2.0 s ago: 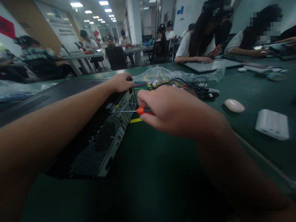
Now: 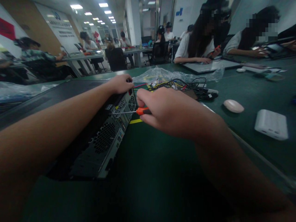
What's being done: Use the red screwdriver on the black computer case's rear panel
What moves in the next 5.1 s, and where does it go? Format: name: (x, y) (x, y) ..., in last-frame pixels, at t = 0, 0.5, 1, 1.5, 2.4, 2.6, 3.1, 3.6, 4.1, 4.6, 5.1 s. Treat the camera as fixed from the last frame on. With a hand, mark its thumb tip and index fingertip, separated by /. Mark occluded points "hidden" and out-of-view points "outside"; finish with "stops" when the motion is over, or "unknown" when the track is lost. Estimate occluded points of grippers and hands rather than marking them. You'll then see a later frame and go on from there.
right hand: (145, 112)/(140, 105) (143, 112)/(142, 108) (142, 114)/(143, 110) (140, 111)/(146, 116) (144, 113)/(141, 109) (143, 113)/(144, 112) (142, 114)/(144, 112) (140, 112)/(147, 117) (144, 114)/(140, 107) (144, 112)/(141, 110) (144, 113)/(143, 110)

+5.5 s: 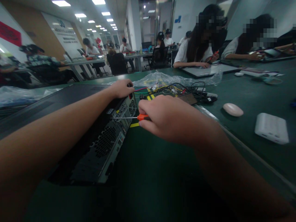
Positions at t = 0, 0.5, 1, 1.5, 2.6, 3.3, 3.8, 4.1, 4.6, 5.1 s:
right hand: (143, 118)/(146, 118) (142, 120)/(143, 114) (144, 118)/(147, 117) (141, 118)/(148, 120) (145, 115)/(140, 112) (142, 115)/(140, 111) (140, 114)/(143, 118) (142, 115)/(138, 109) (143, 112)/(141, 113) (142, 111)/(141, 115)

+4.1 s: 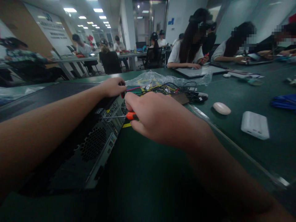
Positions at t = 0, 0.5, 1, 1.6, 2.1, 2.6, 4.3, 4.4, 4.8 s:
right hand: (134, 114)/(130, 108) (134, 110)/(133, 112) (133, 109)/(133, 114) (134, 113)/(135, 114) (131, 114)/(138, 119) (135, 114)/(131, 111) unknown

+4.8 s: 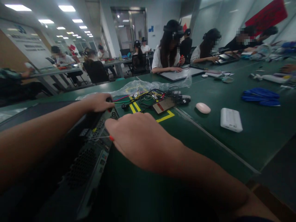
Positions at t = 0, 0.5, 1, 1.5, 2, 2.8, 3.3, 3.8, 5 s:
red-handled screwdriver: (111, 138) (119, 136) (115, 137) (113, 138) (114, 135) stops
right hand: (114, 130)/(114, 138) (119, 137)/(125, 138) (121, 131)/(114, 130) (116, 131)/(119, 138) (118, 132)/(118, 134) (118, 128)/(120, 135) (118, 128)/(124, 136) (120, 127)/(114, 130) (119, 125)/(120, 131)

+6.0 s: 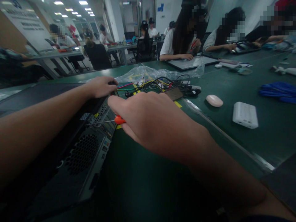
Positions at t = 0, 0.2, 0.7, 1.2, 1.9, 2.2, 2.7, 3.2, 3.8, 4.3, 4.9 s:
right hand: (127, 113)/(118, 113) (125, 112)/(118, 113) (125, 115)/(118, 111) (122, 114)/(124, 119) (124, 112)/(118, 112) (124, 110)/(118, 113) (123, 114)/(121, 113) (120, 114)/(122, 117) (125, 112)/(121, 112) (124, 111)/(118, 111) (125, 108)/(125, 116)

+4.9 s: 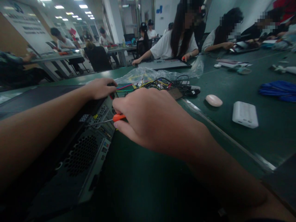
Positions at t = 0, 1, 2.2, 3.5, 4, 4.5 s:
right hand: (122, 109)/(123, 117) (123, 108)/(117, 111) (123, 109)/(123, 116) (117, 108)/(112, 109) (118, 109)/(112, 110) (118, 110)/(124, 116)

